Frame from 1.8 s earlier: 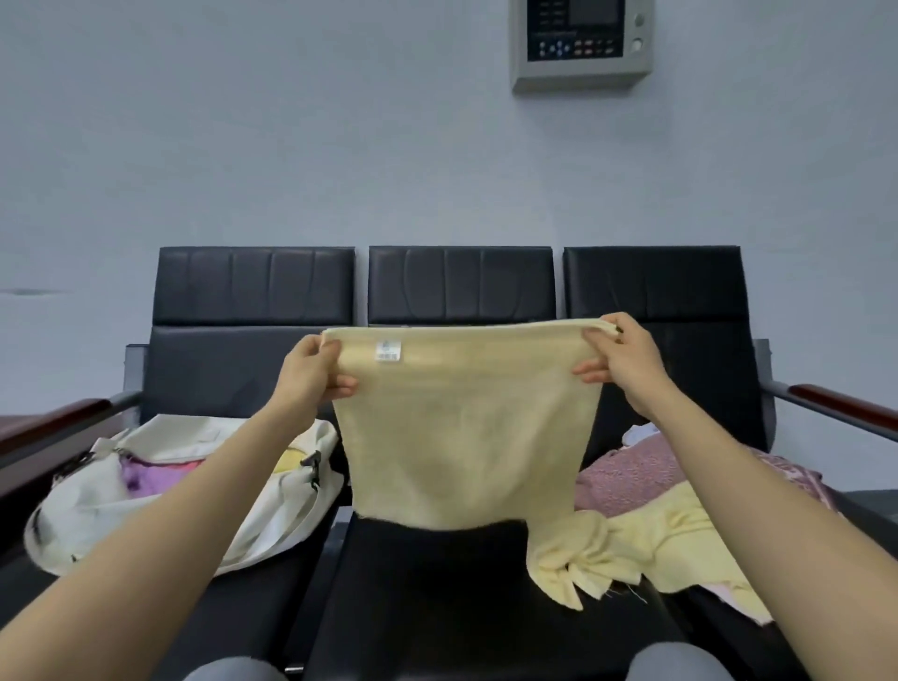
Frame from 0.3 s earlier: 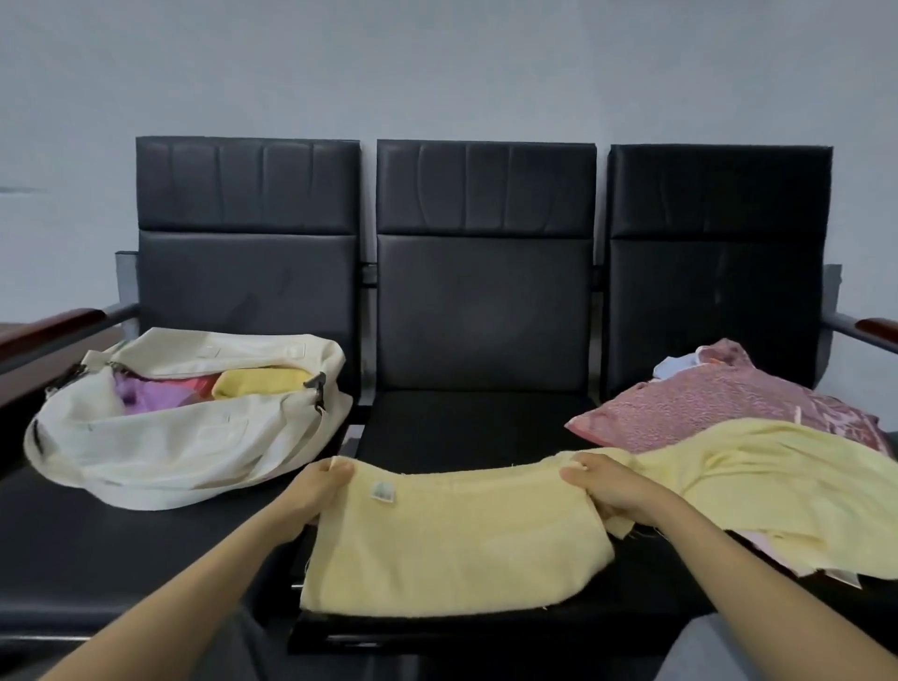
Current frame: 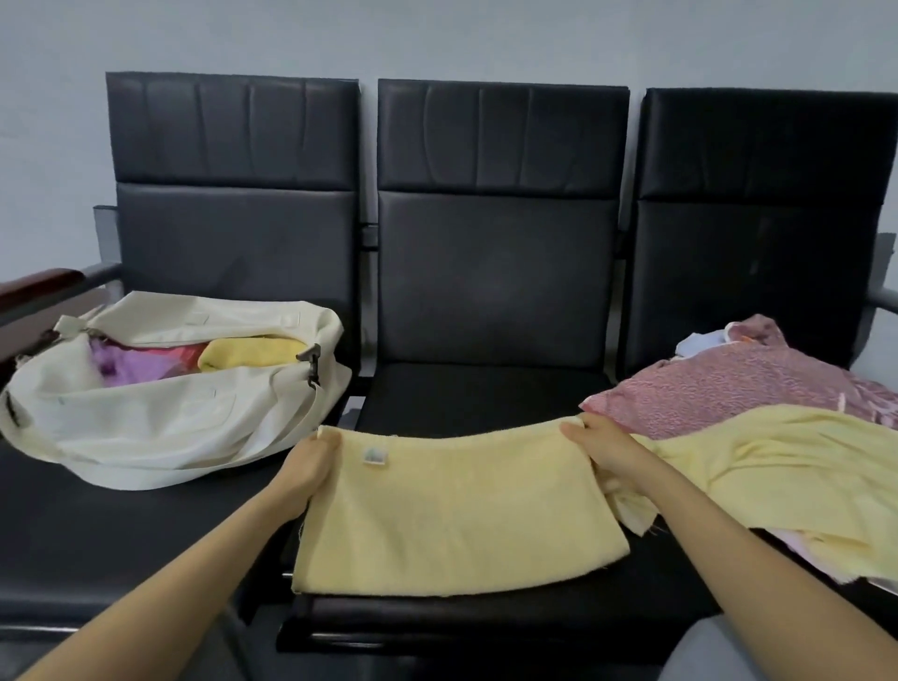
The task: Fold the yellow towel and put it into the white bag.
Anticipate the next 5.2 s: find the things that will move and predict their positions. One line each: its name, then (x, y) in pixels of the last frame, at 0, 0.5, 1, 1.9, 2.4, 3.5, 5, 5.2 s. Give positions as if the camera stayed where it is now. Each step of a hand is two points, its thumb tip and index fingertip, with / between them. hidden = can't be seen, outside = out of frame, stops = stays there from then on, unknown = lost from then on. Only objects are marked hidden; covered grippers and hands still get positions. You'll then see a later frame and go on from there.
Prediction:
pale yellow towel: (457, 513) (462, 517) (453, 516) (446, 490) (433, 486) (443, 492) (438, 461) (443, 448)
left hand: (334, 431)/(348, 447) (361, 454)/(339, 458) (369, 474)/(315, 476) (346, 458)/(345, 463) (343, 434)/(355, 393) (417, 452)/(419, 439) (398, 412)/(378, 395) (414, 449)/(403, 399)
right hand: (563, 422)/(563, 428) (552, 440)/(560, 442) (466, 504)/(456, 468) (439, 481)/(443, 448) (424, 483)/(432, 450) (477, 476)/(490, 447) (470, 429)/(486, 421) (472, 436)/(481, 389)

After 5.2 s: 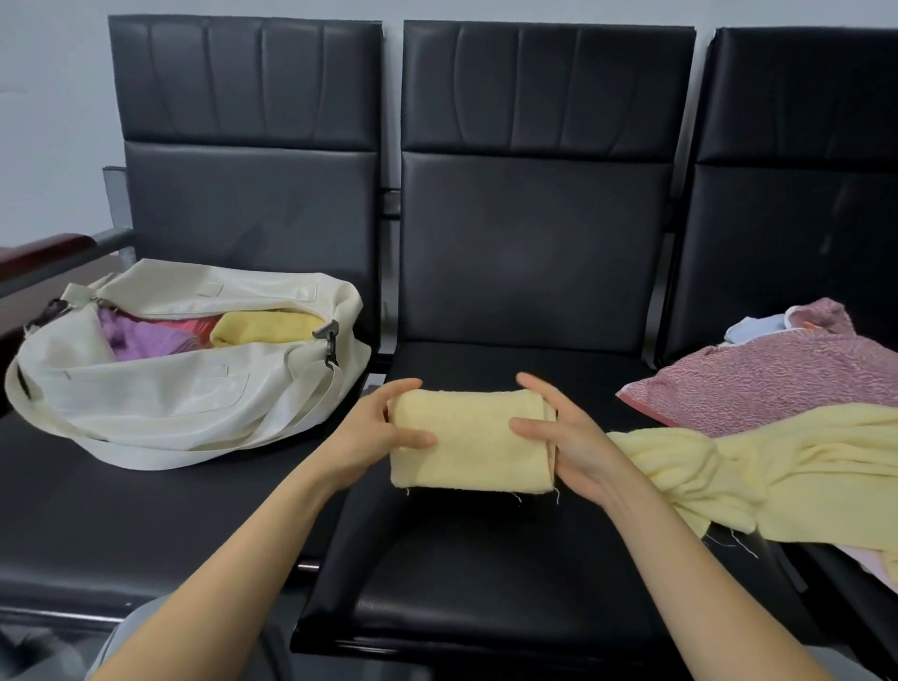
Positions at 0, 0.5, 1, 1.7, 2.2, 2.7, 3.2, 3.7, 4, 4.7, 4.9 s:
pale yellow towel: (471, 441) (462, 429) (468, 421) (458, 442) (368, 339) (223, 293) (208, 306) (189, 315) (215, 338) (220, 339) (231, 340)
left hand: (439, 442)/(428, 385) (424, 430)/(418, 398) (420, 423)/(409, 399) (429, 443)/(438, 428) (333, 368)/(362, 323) (203, 320)/(172, 282) (190, 326)/(165, 294) (175, 337)/(147, 310) (197, 362)/(188, 337) (196, 352)/(203, 341) (203, 336)/(215, 340)
right hand: (505, 430)/(515, 376) (502, 447)/(502, 394) (512, 428)/(519, 400) (502, 447)/(496, 391) (428, 357)/(406, 332) (286, 307)/(280, 273) (285, 334)/(283, 308) (264, 345)/(265, 321) (267, 334)/(280, 342) (293, 339)/(299, 350) (299, 332)/(297, 334)

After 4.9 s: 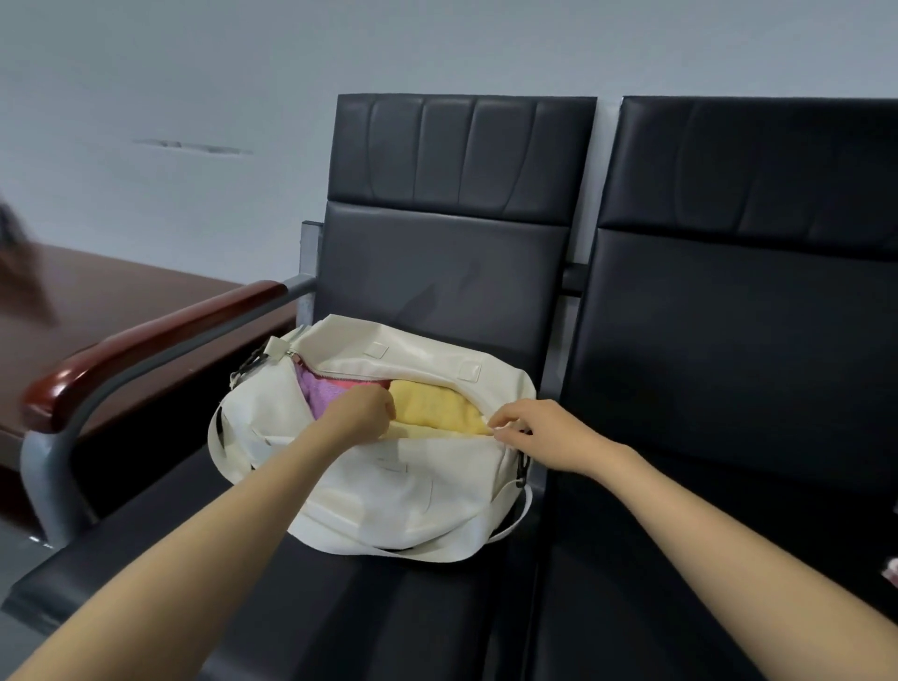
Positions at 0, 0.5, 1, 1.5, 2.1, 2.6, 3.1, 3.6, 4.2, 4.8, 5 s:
pale yellow towel: (428, 433) (430, 458) hidden hidden hidden hidden hidden hidden hidden hidden hidden
pale yellow towel: outside outside outside outside outside outside outside (813, 672) (823, 669) outside outside
left hand: (387, 412)/(394, 414) (786, 534)/(783, 516) outside outside outside outside outside (642, 564)/(626, 528) outside/(710, 648) outside/(830, 675) outside
right hand: (493, 430)/(485, 428) (895, 550)/(876, 525) outside outside outside outside outside/(812, 620) outside outside outside outside

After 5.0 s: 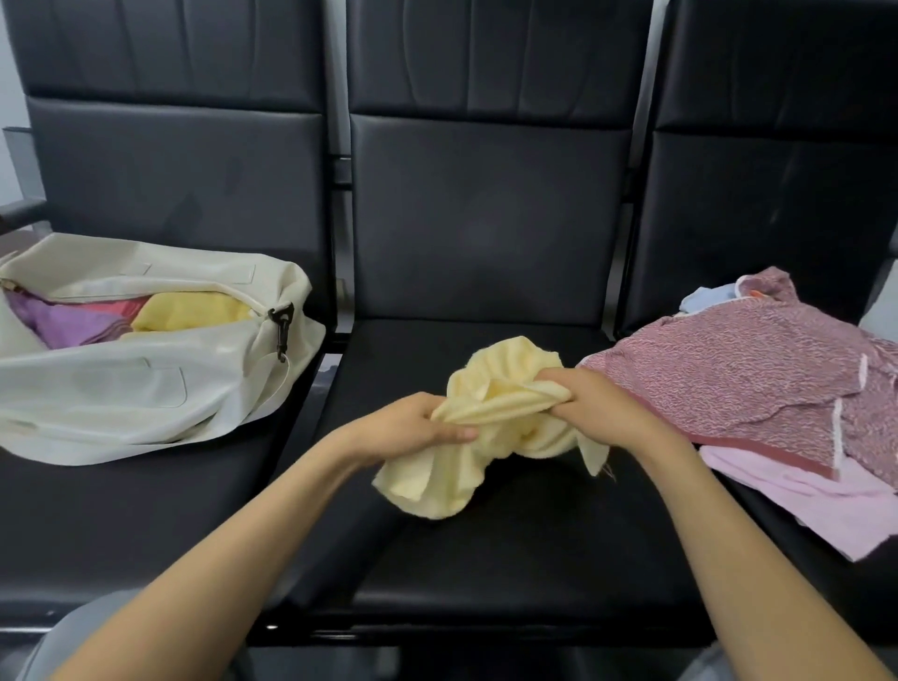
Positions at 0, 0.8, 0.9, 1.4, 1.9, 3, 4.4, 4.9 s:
pale yellow towel: (488, 418) (494, 432) (505, 422) (510, 445) (507, 475) (519, 439) (490, 418) (512, 253)
left hand: (479, 433)/(482, 431) (466, 454)/(468, 456) (456, 406)/(474, 396) (451, 488)/(444, 474) (460, 533)/(488, 516) (449, 393)/(427, 381) (418, 376)/(414, 367) (385, 237)/(390, 219)
right hand: (539, 405)/(533, 412) (540, 407)/(527, 411) (536, 412)/(522, 390) (582, 432)/(561, 413) (553, 521)/(534, 502) (599, 325)/(601, 313) (595, 382)/(585, 355) (622, 247)/(616, 229)

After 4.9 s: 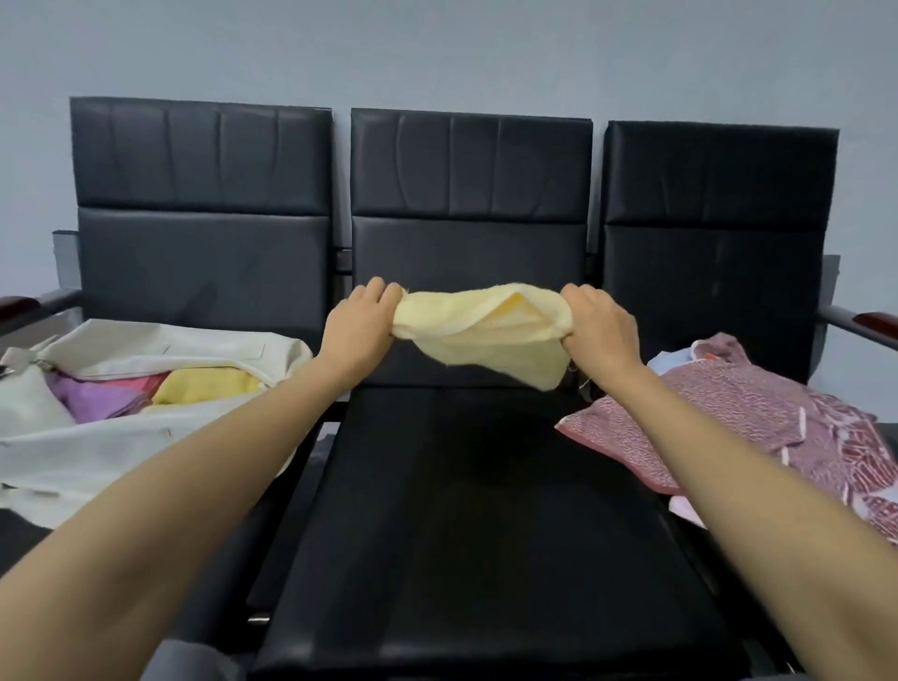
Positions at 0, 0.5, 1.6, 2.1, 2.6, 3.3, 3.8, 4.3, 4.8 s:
pale yellow towel: (487, 330) (477, 510) (481, 524) (490, 542) (486, 548) (489, 535) (487, 396) (481, 420) (465, 340)
left hand: (383, 319)/(386, 305) (382, 571)/(390, 544) (407, 489)/(398, 503) (389, 456)/(388, 461) (382, 446)/(371, 452) (376, 451)/(367, 454) (330, 242)/(322, 247) (296, 216)/(302, 229) (310, 218)/(314, 226)
right hand: (576, 323)/(569, 310) (570, 589)/(555, 561) (549, 480)/(550, 495) (573, 461)/(570, 459) (561, 455)/(567, 457) (568, 452)/(580, 446) (650, 258)/(689, 256) (664, 228)/(667, 228) (637, 231)/(630, 228)

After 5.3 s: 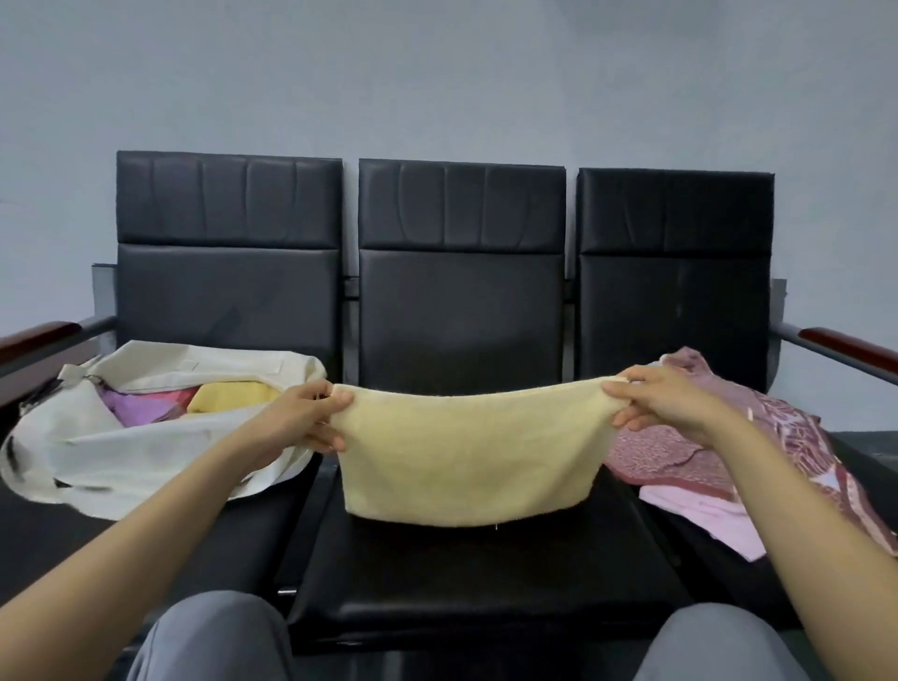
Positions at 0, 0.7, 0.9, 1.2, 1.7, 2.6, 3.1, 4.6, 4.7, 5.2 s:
pale yellow towel: (470, 455) (476, 515) (474, 528) (474, 530) (453, 516) (516, 506) (528, 500) (523, 500) (521, 496) (492, 494)
left hand: (355, 395)/(347, 411) (374, 439)/(374, 451) (377, 454)/(367, 471) (386, 492)/(365, 491) (378, 476)/(358, 458) (543, 471)/(527, 440) (509, 472)/(503, 472) (503, 494)/(477, 487) (502, 481)/(483, 476) (472, 471)/(466, 438)
right hand: (601, 388)/(602, 397) (565, 448)/(573, 460) (556, 465)/(569, 472) (557, 471)/(562, 459) (478, 518)/(479, 485) (546, 454)/(530, 467) (557, 481)/(556, 451) (537, 482)/(562, 471) (534, 469)/(551, 468) (524, 470)/(525, 479)

